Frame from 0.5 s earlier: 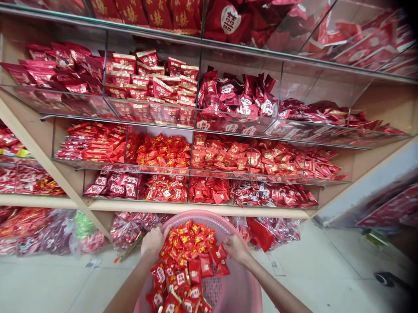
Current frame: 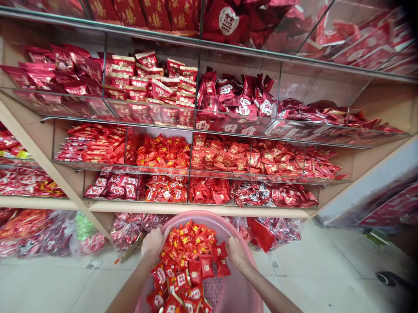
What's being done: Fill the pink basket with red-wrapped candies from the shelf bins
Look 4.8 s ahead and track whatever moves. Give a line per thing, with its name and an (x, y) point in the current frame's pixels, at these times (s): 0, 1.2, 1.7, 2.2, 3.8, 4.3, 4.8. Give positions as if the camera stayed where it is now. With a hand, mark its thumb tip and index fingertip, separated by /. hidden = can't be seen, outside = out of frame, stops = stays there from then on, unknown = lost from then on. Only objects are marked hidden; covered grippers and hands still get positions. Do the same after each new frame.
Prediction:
pink plastic basket: (199, 271) (198, 257) (199, 258) (199, 267) (200, 269) (199, 263) (200, 262)
red-wrapped candy: hidden hidden (229, 186) (234, 193) hidden hidden hidden

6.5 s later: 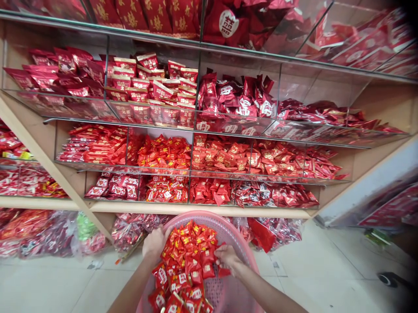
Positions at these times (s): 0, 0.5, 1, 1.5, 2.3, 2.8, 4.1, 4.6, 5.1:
red-wrapped candy: hidden (220, 197) (220, 198) (219, 198) (213, 227) (205, 249) (200, 250) stops
red-wrapped candy: hidden hidden hidden hidden hidden hidden hidden (219, 202) (217, 235)
right hand: (214, 252)/(217, 254) (222, 235)/(223, 238) (224, 192)/(226, 197) (223, 192)/(226, 195) (220, 229)/(224, 233) (207, 248)/(208, 248) unknown

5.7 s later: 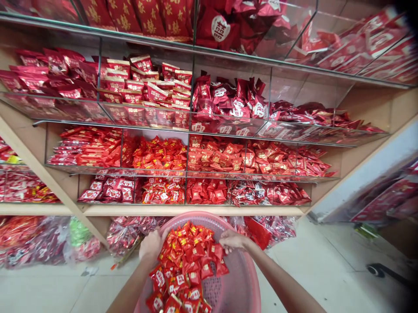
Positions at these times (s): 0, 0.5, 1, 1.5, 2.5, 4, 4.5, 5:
red-wrapped candy: hidden hidden (217, 197) (216, 199) (211, 243) (206, 246) stops
right hand: (223, 245)/(223, 248) (223, 239)/(220, 239) (216, 204)/(218, 203) (216, 202)/(216, 200) (216, 237)/(217, 240) (211, 203)/(211, 202) (207, 203)/(208, 201) (211, 197)/(212, 200)

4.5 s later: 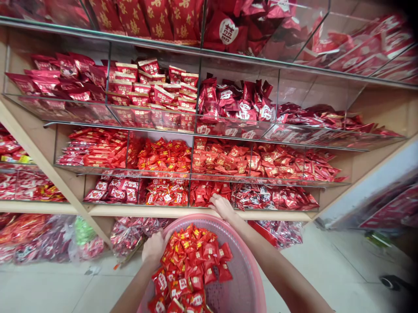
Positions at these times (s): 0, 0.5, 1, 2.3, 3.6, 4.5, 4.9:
pink plastic basket: (201, 274) (200, 274) (199, 276) (200, 272) (201, 264) (201, 271) (201, 275)
red-wrapped candy: (210, 202) (214, 201) (217, 219) (220, 253) (220, 253) (220, 253) hidden
red-wrapped candy: hidden hidden hidden hidden hidden (221, 198) (209, 235)
right hand: (210, 205)/(211, 204) (215, 199)/(215, 202) (226, 214)/(225, 218) (226, 213)/(224, 214) (214, 193)/(206, 189) (224, 196)/(221, 196) (214, 232)/(211, 235)

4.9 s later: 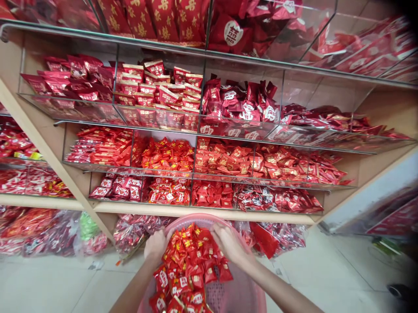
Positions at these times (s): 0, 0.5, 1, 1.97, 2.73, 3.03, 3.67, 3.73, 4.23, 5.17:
red-wrapped candy: (210, 235) (194, 259) (188, 263) stops
red-wrapped candy: hidden hidden hidden (228, 200) (205, 245) (200, 246) stops
red-wrapped candy: hidden hidden hidden hidden hidden hidden (203, 200) (203, 199) (203, 198) (222, 238)
right hand: (215, 232)/(212, 235) (198, 256)/(200, 260) unknown

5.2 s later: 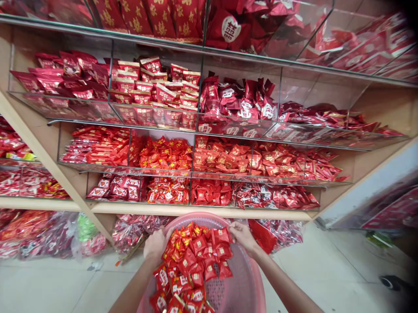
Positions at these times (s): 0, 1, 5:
right hand: (229, 227)/(231, 231) (226, 222)/(223, 221) unknown

